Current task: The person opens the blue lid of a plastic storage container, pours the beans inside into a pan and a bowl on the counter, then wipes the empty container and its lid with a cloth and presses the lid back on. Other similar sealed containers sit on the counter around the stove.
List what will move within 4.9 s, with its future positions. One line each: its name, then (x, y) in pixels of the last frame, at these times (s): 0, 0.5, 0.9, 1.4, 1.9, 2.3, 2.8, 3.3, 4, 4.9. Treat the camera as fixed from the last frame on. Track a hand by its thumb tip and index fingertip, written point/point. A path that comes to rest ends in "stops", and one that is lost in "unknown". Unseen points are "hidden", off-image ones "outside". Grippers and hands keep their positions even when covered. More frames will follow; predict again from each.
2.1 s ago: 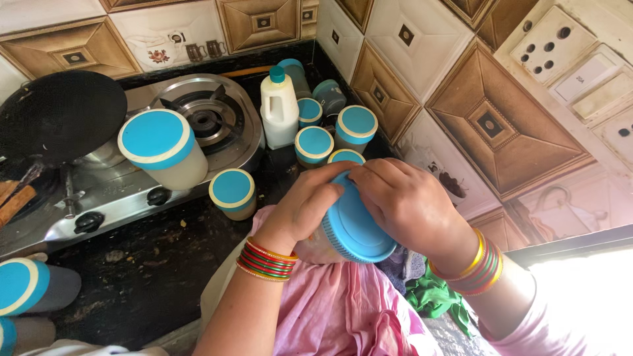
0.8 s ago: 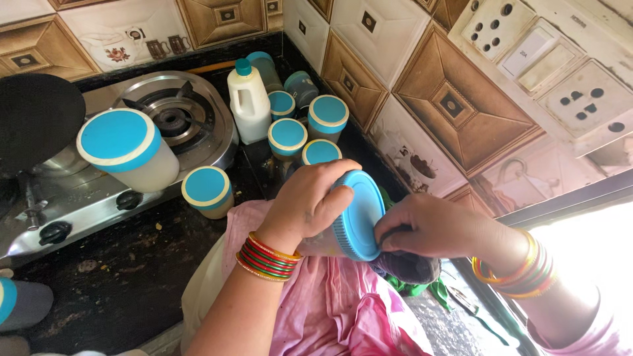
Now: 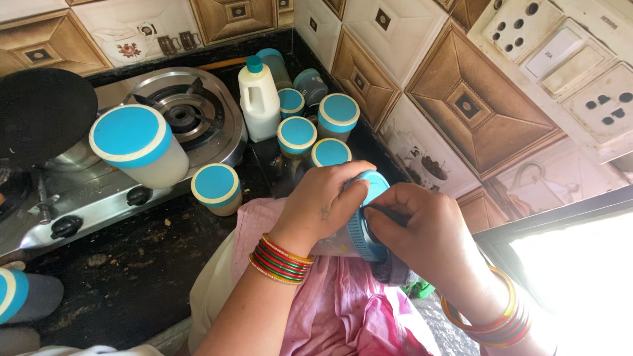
translucent floral plastic container: (334, 237) (330, 232) (323, 232) (325, 239) (320, 240) (323, 227) (304, 223) (300, 223) (310, 217) (286, 166)
blue ribbed plastic lid: (368, 216) (366, 209) (364, 210) (363, 226) (364, 225) (359, 202) (329, 191) (311, 183) (322, 173) (268, 115)
dark grey-blue cloth: (394, 262) (392, 271) (397, 269) (395, 267) (402, 249) (394, 258) (391, 240) (376, 228) (383, 227) (317, 113)
left hand: (365, 182)/(373, 170) (357, 176)/(364, 166) (353, 172)/(363, 167) (358, 178)/(372, 179) (357, 181)/(370, 180) (342, 165)/(351, 159) (299, 162)/(321, 151) (279, 168)/(305, 150) (300, 221)/(300, 134) (266, 134)/(243, 115)
right hand: (372, 218)/(379, 210) (373, 240)/(375, 230) (388, 246)/(388, 228) (377, 223)/(360, 208) (388, 196)/(376, 183) (396, 226)/(386, 217) (384, 199)/(369, 197) (370, 206)/(391, 201) (382, 211)/(392, 212) (278, 187)/(264, 141)

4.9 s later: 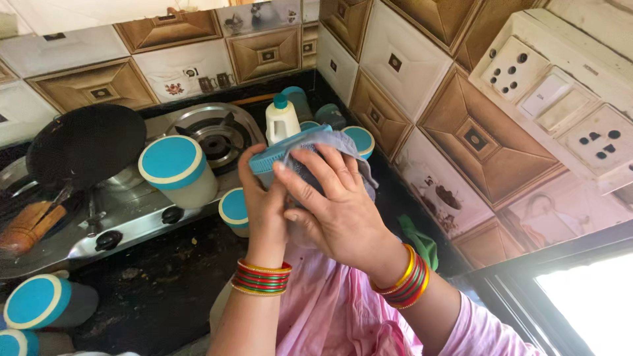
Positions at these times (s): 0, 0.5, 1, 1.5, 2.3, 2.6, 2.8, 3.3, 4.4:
translucent floral plastic container: (301, 198) (284, 189) (289, 195) (286, 202) (303, 199) (307, 212) (306, 206) (290, 203) (293, 233)
blue ribbed plastic lid: (287, 150) (253, 132) (266, 147) (258, 146) (292, 138) (290, 146) (289, 137) (271, 150) (296, 183)
dark grey-blue cloth: (331, 153) (344, 198) (333, 205) (338, 202) (344, 189) (366, 194) (364, 198) (377, 182) (384, 215)
left hand: (284, 168)/(264, 149) (211, 169)/(266, 144) (246, 154)/(272, 159) (223, 168)/(268, 151) (320, 184)/(261, 131) (247, 176)/(295, 157) (230, 166)/(295, 151) (220, 175)/(268, 154) (285, 210)/(272, 159)
right hand: (293, 219)/(282, 177) (310, 135)/(287, 120) (305, 133)/(295, 102) (308, 114)/(285, 109) (351, 118)/(328, 124) (344, 126)/(326, 142) (342, 136)/(326, 136) (372, 99)/(398, 77) (437, 246)/(440, 240)

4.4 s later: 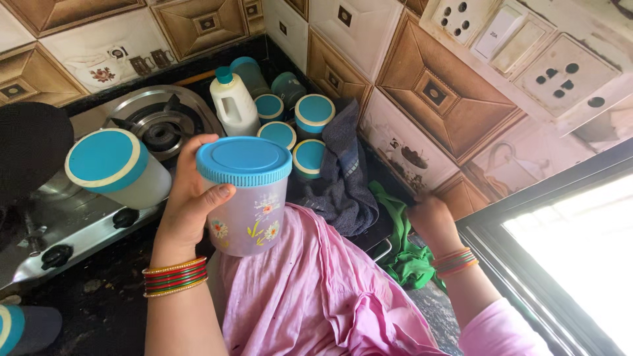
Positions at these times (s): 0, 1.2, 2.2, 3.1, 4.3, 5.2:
translucent floral plastic container: (247, 213) (239, 215) (242, 214) (252, 230) (254, 231) (253, 235)
blue ribbed plastic lid: (244, 159) (231, 161) (233, 159) (248, 173) stops
green cloth: (404, 247) (356, 203) (375, 214) (306, 209) (302, 232) (308, 243)
left hand: (233, 190)/(216, 137) (208, 167)/(205, 147) (210, 168)/(205, 149) (215, 173)/(222, 162) (221, 158)/(232, 166) (221, 161)/(231, 167)
right hand: (408, 208)/(412, 202) (375, 192)/(366, 189) (381, 215)/(389, 217) (294, 175)/(293, 170) (299, 185)/(278, 169) (288, 188)/(289, 185)

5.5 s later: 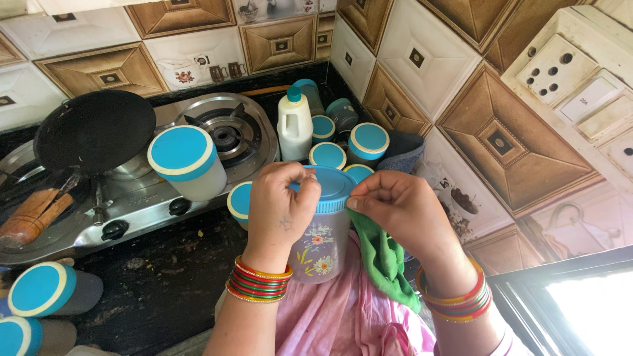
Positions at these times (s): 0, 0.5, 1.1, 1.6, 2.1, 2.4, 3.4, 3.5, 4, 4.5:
translucent floral plastic container: (316, 244) (316, 246) (317, 245) (315, 244) (313, 241) (313, 242) (322, 231) (312, 232) (306, 231) (305, 257)
blue ribbed plastic lid: (322, 187) (322, 188) (322, 187) (320, 186) (312, 182) (315, 182) (312, 177) (312, 174) (301, 179) (320, 212)
green cloth: (382, 259) (382, 260) (379, 258) (370, 253) (349, 222) (352, 221) (391, 241) (391, 247) (343, 214) (375, 256)
left hand: (309, 179)/(310, 181) (312, 182)/(307, 184) (307, 186)/(307, 185) (301, 178)/(309, 176) (292, 176)/(299, 177) (295, 179)/(302, 178) (293, 170)/(289, 182) (295, 172)/(290, 181) (271, 173)/(285, 180) (289, 209)/(311, 163)
right hand: (355, 204)/(355, 201) (351, 208)/(362, 210) (349, 201)/(355, 202) (352, 197)/(349, 192) (338, 202)/(341, 195) (341, 198)/(342, 192) (349, 193)/(344, 178) (340, 213)/(328, 194) (339, 182)/(335, 174) (354, 180)/(348, 172)

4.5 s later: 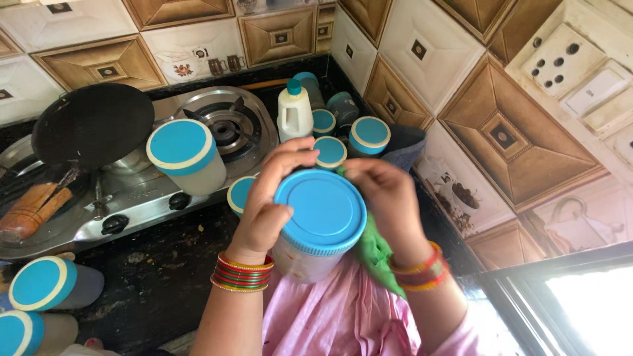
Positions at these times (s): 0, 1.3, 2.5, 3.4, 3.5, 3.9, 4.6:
translucent floral plastic container: (305, 255) (311, 259) (310, 278) (323, 282) (322, 278) (309, 243) (312, 225)
blue ribbed plastic lid: (319, 210) (352, 243) (352, 255) (343, 241) (336, 237) (280, 198) (294, 196)
green cloth: (376, 252) (397, 287) (399, 326) (409, 283) (400, 276) (378, 283) (395, 242)
left hand: (288, 207)/(310, 159) (331, 215)/(359, 199) (329, 216)/(351, 209) (374, 293)/(333, 193) (365, 288)/(330, 186) (301, 227)/(273, 174) (304, 223)/(284, 174)
right hand: (354, 175)/(348, 167) (386, 231)/(392, 222) (399, 263)/(407, 255) (413, 212)/(415, 200) (398, 209)/(397, 203) (365, 260)/(369, 246) (332, 184)/(324, 174)

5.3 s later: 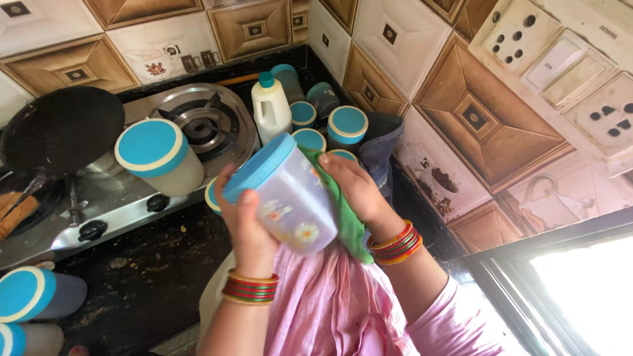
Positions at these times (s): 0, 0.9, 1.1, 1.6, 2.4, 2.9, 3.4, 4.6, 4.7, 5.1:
translucent floral plastic container: (294, 205) (277, 162) (284, 158) (282, 199) (278, 168) (224, 198) (228, 221) (242, 192) (244, 196) (241, 197)
blue ribbed plastic lid: (260, 167) (194, 143) (211, 128) (315, 190) (328, 150) (265, 182) (321, 123) (315, 235) (316, 234) (319, 231)
green cloth: (344, 213) (303, 241) (319, 229) (411, 236) stops
reddish-brown beans: hidden hidden hidden hidden hidden hidden (218, 211) (238, 225) (248, 230) (315, 234)
left hand: (246, 194)/(230, 165) (183, 216)/(181, 146) (236, 198)/(159, 131) (320, 262)/(268, 124) (233, 161)/(239, 130) (198, 163)/(239, 152) (155, 171)/(207, 157) (177, 172)/(189, 125) (184, 173)/(196, 128) (175, 171)/(193, 128)
right hand: (323, 156)/(305, 163) (321, 173)/(318, 154) (320, 200)/(322, 179) (329, 204)/(340, 150) (329, 144)/(326, 102) (281, 240)/(226, 176) (345, 218)/(318, 81) (357, 193)/(292, 198) stops

